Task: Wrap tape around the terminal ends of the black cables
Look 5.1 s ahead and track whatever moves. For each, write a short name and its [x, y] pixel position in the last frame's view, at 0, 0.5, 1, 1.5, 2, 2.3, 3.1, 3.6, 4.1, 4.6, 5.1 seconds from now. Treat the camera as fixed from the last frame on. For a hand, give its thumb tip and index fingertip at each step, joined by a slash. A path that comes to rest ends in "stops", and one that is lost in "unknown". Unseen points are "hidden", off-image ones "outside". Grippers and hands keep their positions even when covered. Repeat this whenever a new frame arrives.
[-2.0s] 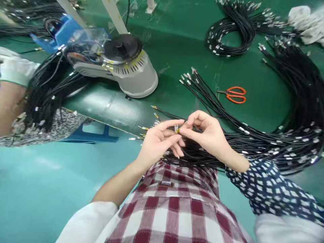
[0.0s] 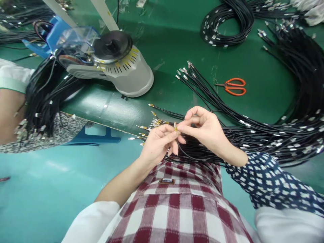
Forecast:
black cable with metal terminal: [175, 128] [178, 127] [177, 129] [178, 128] [177, 128] [177, 130] [161, 122] hidden hidden hidden hidden
black cable with metal terminal: hidden hidden hidden hidden hidden hidden [200, 96] [196, 95] [175, 113] [175, 112] [166, 112]
small yellow tape strip: [177, 129] [179, 129] [178, 131] [179, 129] [177, 129] [178, 131] [163, 122] hidden hidden hidden hidden
left hand: [179, 132]/[175, 136] [183, 132]/[179, 133] [183, 134]/[175, 137] [183, 134]/[176, 133] [182, 134]/[179, 137] [182, 134]/[179, 137] [164, 125]/[164, 132] [154, 121]/[153, 136] [176, 105]/[179, 108] [186, 118]/[190, 117] [169, 108]/[170, 114]
right hand: [177, 127]/[188, 120] [180, 127]/[198, 120] [181, 128]/[197, 120] [180, 125]/[200, 121] [179, 130]/[194, 118] [179, 127]/[194, 116] [203, 97]/[204, 99] [204, 97]/[202, 97] [191, 130]/[189, 131] [183, 123]/[186, 136] [177, 125]/[179, 128]

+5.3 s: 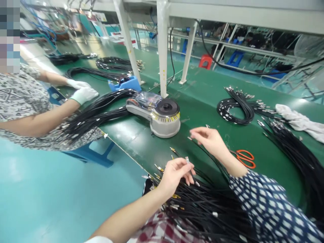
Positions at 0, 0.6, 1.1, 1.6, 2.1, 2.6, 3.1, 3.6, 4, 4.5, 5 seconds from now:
black cable with metal terminal: [188, 162] [186, 163] [186, 162] [195, 169] [196, 170] [196, 171] [195, 171] [198, 173] [199, 173] [198, 175] [198, 177]
small yellow tape strip: hidden [178, 112] [180, 112] [200, 170] [198, 172] [197, 173] [197, 172] [199, 174] [200, 175] [200, 177] [199, 178]
left hand: [194, 164]/[193, 169] [191, 164]/[188, 170] [192, 163]/[191, 165] [198, 174]/[198, 162] [199, 176]/[201, 164] [199, 177]/[200, 164] [198, 171]/[199, 165] [203, 178]/[196, 179] [205, 181]/[198, 180] [205, 183]/[196, 180] [204, 184]/[197, 184]
right hand: [192, 133]/[191, 133] [182, 111]/[181, 113] [181, 116]/[182, 113] [200, 172]/[201, 174] [199, 172]/[200, 175] [198, 171]/[201, 176] [199, 171]/[198, 176] [199, 173]/[199, 177] [200, 176]/[203, 181] [201, 177]/[201, 178] [200, 179]/[200, 179]

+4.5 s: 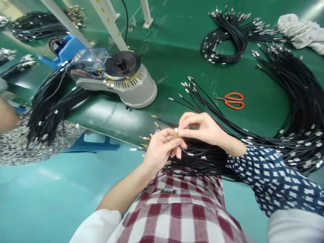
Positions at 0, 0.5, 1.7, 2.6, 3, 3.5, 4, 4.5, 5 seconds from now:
black cable with metal terminal: hidden hidden [187, 106] [178, 134] [177, 133] [178, 134] [175, 133] [179, 134] [178, 135]
small yellow tape strip: hidden hidden hidden [181, 134] [188, 125] [180, 134] [182, 130] [180, 135] [180, 135]
left hand: [183, 138]/[177, 138] [183, 138]/[178, 141] [174, 125]/[174, 125] [181, 139]/[183, 126] stops
right hand: [178, 133]/[179, 134] [177, 136]/[179, 135] [191, 105]/[192, 108] [182, 136]/[186, 125] [188, 127]/[187, 127] [181, 132]/[185, 139] [183, 130]/[185, 132] [181, 134]/[185, 125] [181, 135]/[185, 127]

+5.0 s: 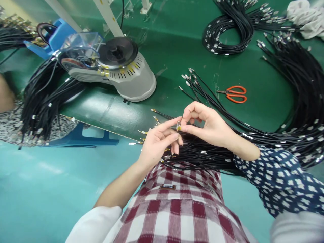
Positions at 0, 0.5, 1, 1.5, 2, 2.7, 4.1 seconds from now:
black cable with metal terminal: [178, 128] [179, 128] [178, 127] [178, 127] [177, 127] [163, 136] [181, 130]
left hand: [180, 134]/[183, 117] [179, 134]/[182, 118] [180, 133]/[182, 117] [179, 133]/[181, 117] [179, 133]/[181, 118] [182, 133]/[179, 135] [183, 136]/[185, 121]
right hand: [181, 128]/[185, 120] [181, 128]/[186, 120] [180, 126]/[187, 120] [180, 128]/[186, 121] [182, 126]/[188, 120] [184, 130]/[184, 129] [183, 132]/[194, 119]

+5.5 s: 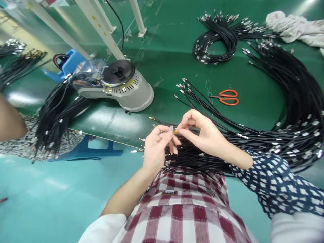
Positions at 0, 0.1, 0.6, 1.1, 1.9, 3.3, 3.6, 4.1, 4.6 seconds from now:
black cable with metal terminal: hidden hidden hidden hidden hidden [194, 108] [188, 118] [178, 127] [170, 126]
left hand: [173, 130]/[170, 131] [172, 130]/[169, 132] [173, 133]/[168, 131] [174, 136]/[170, 139] [178, 138]/[173, 140] [155, 138]/[150, 148] [174, 118]/[171, 110] [184, 131]/[178, 121] [172, 127]/[175, 121]
right hand: [180, 130]/[185, 126] [182, 127]/[186, 123] [175, 133]/[175, 137] [173, 130]/[176, 135] [175, 134]/[178, 138] [199, 108]/[201, 110] [199, 130]/[202, 133] [179, 127]/[181, 128] [135, 78]/[143, 84]

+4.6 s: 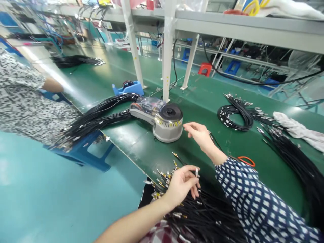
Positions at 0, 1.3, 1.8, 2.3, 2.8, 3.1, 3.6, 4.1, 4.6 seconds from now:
black cable with metal terminal: [197, 174] [207, 184] [211, 188] [210, 188] [211, 188] [210, 184] [211, 188] [212, 187] [208, 184]
small yellow tape strip: hidden [214, 185] [213, 192] [213, 192] [212, 189] [211, 187] [211, 189] [213, 189] [208, 186]
left hand: [202, 177]/[199, 170] [210, 189]/[210, 177] [214, 197]/[214, 182] [213, 198]/[214, 183] [215, 193]/[214, 184] [214, 191]/[210, 182] [218, 196]/[209, 197] [216, 195]/[210, 196] [215, 194]/[205, 191]
right hand: [185, 125]/[185, 128] [215, 187]/[216, 191] [216, 193]/[216, 195] [214, 192]/[215, 195] [212, 191]/[214, 196] [214, 189]/[215, 194] [213, 190]/[213, 193] [215, 190]/[216, 194] [212, 187]/[213, 191]

